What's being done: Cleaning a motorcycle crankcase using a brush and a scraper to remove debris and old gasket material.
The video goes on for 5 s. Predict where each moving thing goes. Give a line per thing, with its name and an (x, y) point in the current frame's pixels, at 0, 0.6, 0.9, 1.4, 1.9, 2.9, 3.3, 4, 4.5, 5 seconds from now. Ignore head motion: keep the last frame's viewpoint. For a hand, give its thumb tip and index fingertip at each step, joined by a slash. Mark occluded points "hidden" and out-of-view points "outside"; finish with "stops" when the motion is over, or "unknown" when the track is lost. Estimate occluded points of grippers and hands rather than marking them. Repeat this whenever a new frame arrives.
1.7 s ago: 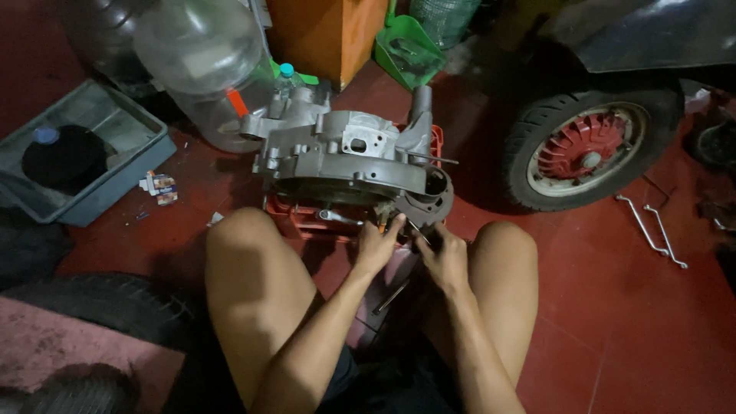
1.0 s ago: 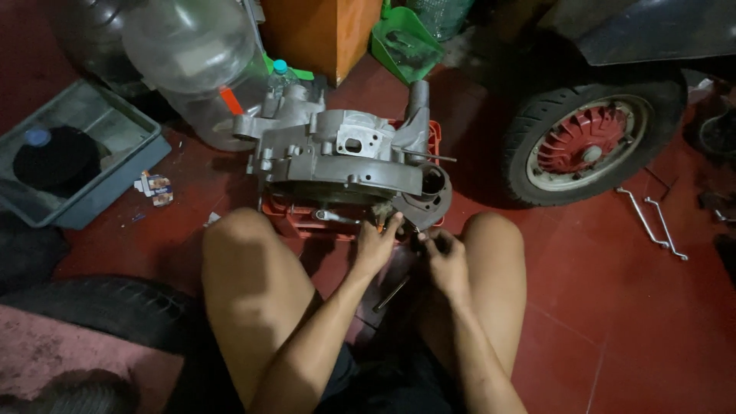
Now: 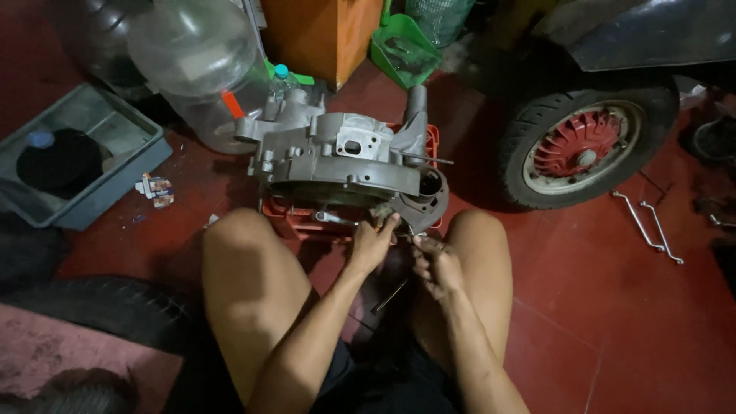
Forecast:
thin red-handled scraper: (414, 236) (413, 234) (408, 238) (418, 228) (431, 229) (455, 232) (457, 230) (457, 222) (455, 223) (461, 232)
left hand: (398, 217)/(393, 245) (396, 220)/(393, 244) (400, 218)/(380, 233) (393, 218)/(394, 238) (399, 215)/(394, 233) (401, 216)/(403, 231) (406, 226)/(400, 236) stops
right hand: (418, 236)/(415, 243) (416, 238)/(415, 243) (416, 242)/(420, 229) (423, 234)/(430, 223) (417, 286)/(422, 273) (461, 238)/(463, 228) (455, 251)/(457, 204) (443, 215)/(452, 222) (441, 223)/(446, 224) (448, 230)/(452, 230)

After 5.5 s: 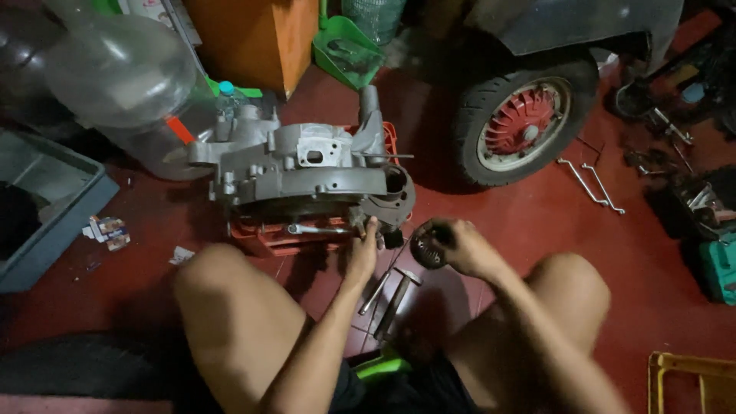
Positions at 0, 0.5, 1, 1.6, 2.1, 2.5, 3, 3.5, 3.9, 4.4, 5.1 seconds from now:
orange-handled paintbrush: (360, 230) (355, 234) (347, 242) (354, 244) (356, 246) (360, 243) (360, 246) stops
thin red-handled scraper: (428, 211) (424, 198) (421, 185) (416, 211) (416, 217) (427, 215) (422, 227) (419, 240) stops
left hand: (374, 221)/(384, 246) (374, 229)/(367, 231) (359, 226)/(364, 237) (365, 224)/(376, 241) (365, 229)/(366, 239) (373, 229)/(384, 245) (378, 233)/(381, 243) (372, 230)/(378, 240) (372, 229)/(377, 239) (373, 227)/(380, 241) (377, 230)/(369, 232)
right hand: (431, 243)/(426, 232) (436, 221)/(435, 214) (431, 191)/(436, 189) (422, 207)/(422, 201) (421, 210)/(422, 215) (438, 207)/(437, 214) (409, 225)/(418, 229) (403, 240)/(408, 240) (410, 239)/(409, 237) (409, 240)/(413, 241) (409, 240)/(414, 241)

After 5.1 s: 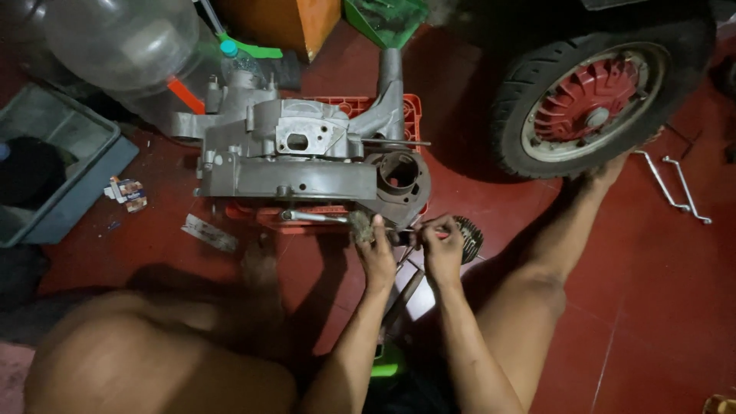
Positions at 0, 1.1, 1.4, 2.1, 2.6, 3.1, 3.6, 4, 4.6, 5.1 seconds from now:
thin red-handled scraper: (427, 231) (430, 227) (429, 226) (434, 221) (425, 223) (421, 230) (421, 238) (434, 218) (442, 211) (447, 211)
left hand: (383, 214)/(378, 214) (377, 217)/(388, 230) (378, 216)/(389, 233) (384, 224)/(383, 222) (380, 223)/(383, 232) (375, 217)/(381, 241) (383, 219)/(388, 240) (380, 223)/(386, 244) (378, 224)/(380, 243) (377, 225)/(374, 231)
right hand: (421, 228)/(426, 230) (425, 222)/(426, 229) (425, 225)/(420, 230) (443, 214)/(444, 219) (432, 217)/(431, 227) (417, 229)/(416, 233) (421, 244)/(418, 242) (438, 226)/(431, 223) (445, 215)/(445, 217) (452, 214)/(448, 220)

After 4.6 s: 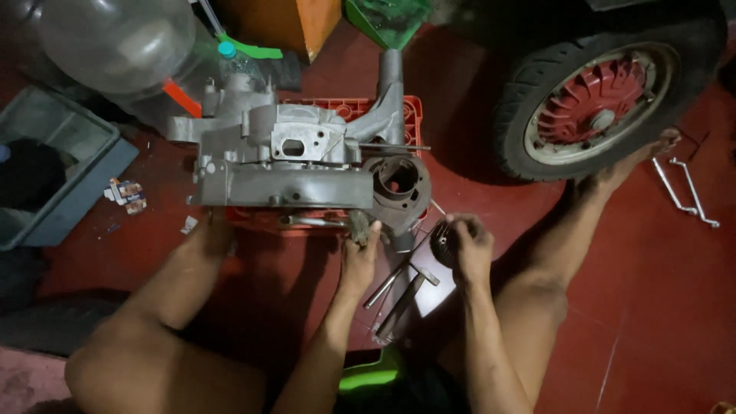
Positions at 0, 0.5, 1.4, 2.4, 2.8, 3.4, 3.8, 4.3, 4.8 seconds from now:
orange-handled paintbrush: (359, 233) (358, 236) (351, 234) (351, 234) (348, 236) (357, 244) (380, 259) (393, 274) (399, 252)
thin red-handled scraper: (444, 213) (450, 213) (425, 230) (427, 217) (431, 202) (411, 256) (364, 288) hidden hidden
left hand: (379, 226)/(382, 245) (378, 228)/(376, 233) (370, 224)/(377, 244) (374, 216)/(376, 250) (367, 221)/(373, 240) (379, 240)/(357, 238) (384, 281)/(391, 274) (373, 284)/(395, 287) (365, 265)/(346, 233)
right hand: (447, 217)/(447, 219) (454, 216)/(451, 222) (432, 227)/(430, 230) (432, 212)/(430, 214) (427, 193)/(424, 199) (423, 261)/(419, 256) (387, 323)/(382, 287) (383, 298)/(379, 285) (414, 282)/(407, 260)

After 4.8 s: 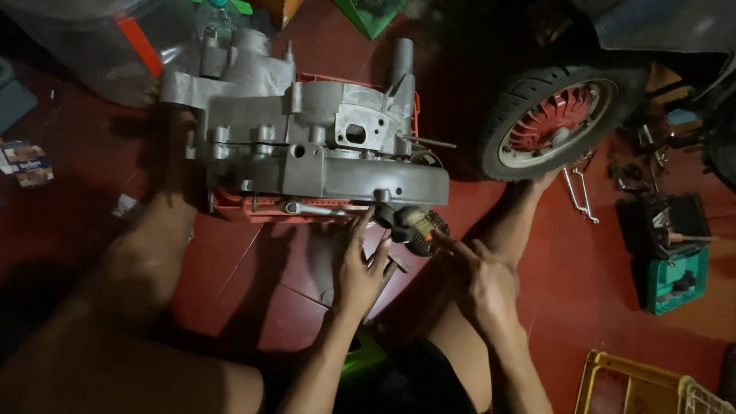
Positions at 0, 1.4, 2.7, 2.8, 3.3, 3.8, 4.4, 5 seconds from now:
orange-handled paintbrush: (430, 232) (377, 296) (381, 267) stops
thin red-handled scraper: hidden (403, 272) (436, 220) (437, 220) (437, 221) (437, 216) (439, 215) (445, 221)
left hand: (390, 245)/(376, 213) (390, 298)/(397, 274) (403, 264)/(400, 229) (405, 263)/(403, 230) (400, 269)/(403, 231) (405, 266)/(400, 225) (406, 266)/(399, 225) (403, 270)/(405, 231)
right hand: (447, 260)/(437, 240) (434, 299)/(423, 290) (428, 225)/(432, 219) (428, 225)/(435, 221) (433, 226)/(435, 223) (429, 218)/(434, 215) (431, 217)/(436, 213) (440, 224)/(446, 223)

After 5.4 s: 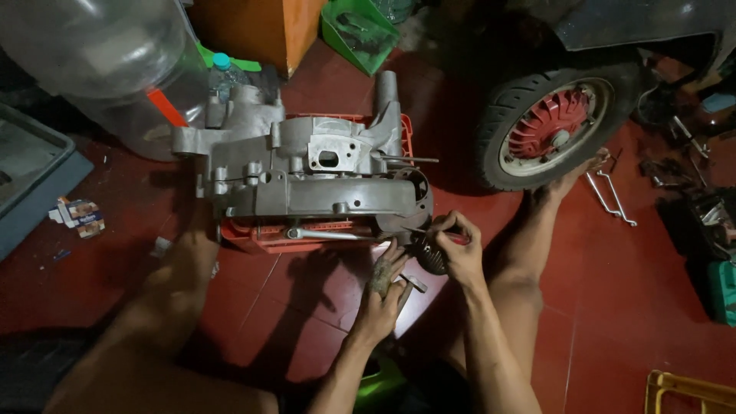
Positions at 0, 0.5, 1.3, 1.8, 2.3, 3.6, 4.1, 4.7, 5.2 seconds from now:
orange-handled paintbrush: (381, 284) (381, 282) (399, 302) (385, 282) (448, 239) (431, 254) (417, 258) (431, 257) (444, 266)
thin red-handled scraper: (439, 235) (439, 234) hidden hidden (372, 308) (375, 295) (348, 275) (376, 253) (373, 247)
left hand: (399, 290)/(397, 245) (397, 290)/(397, 243) (412, 291)/(426, 286) (380, 284)/(386, 271) (380, 247)/(388, 247) (343, 258)/(358, 245) (347, 266)/(359, 253) (371, 256)/(371, 241) (388, 251)/(376, 247)
right hand: (436, 236)/(440, 235) (436, 236)/(441, 234) (419, 325)/(415, 305) (415, 311)/(417, 302) (472, 257)/(473, 254) (437, 272)/(437, 264) (416, 303)/(417, 284) (432, 300)/(426, 291) (448, 302)/(443, 293)

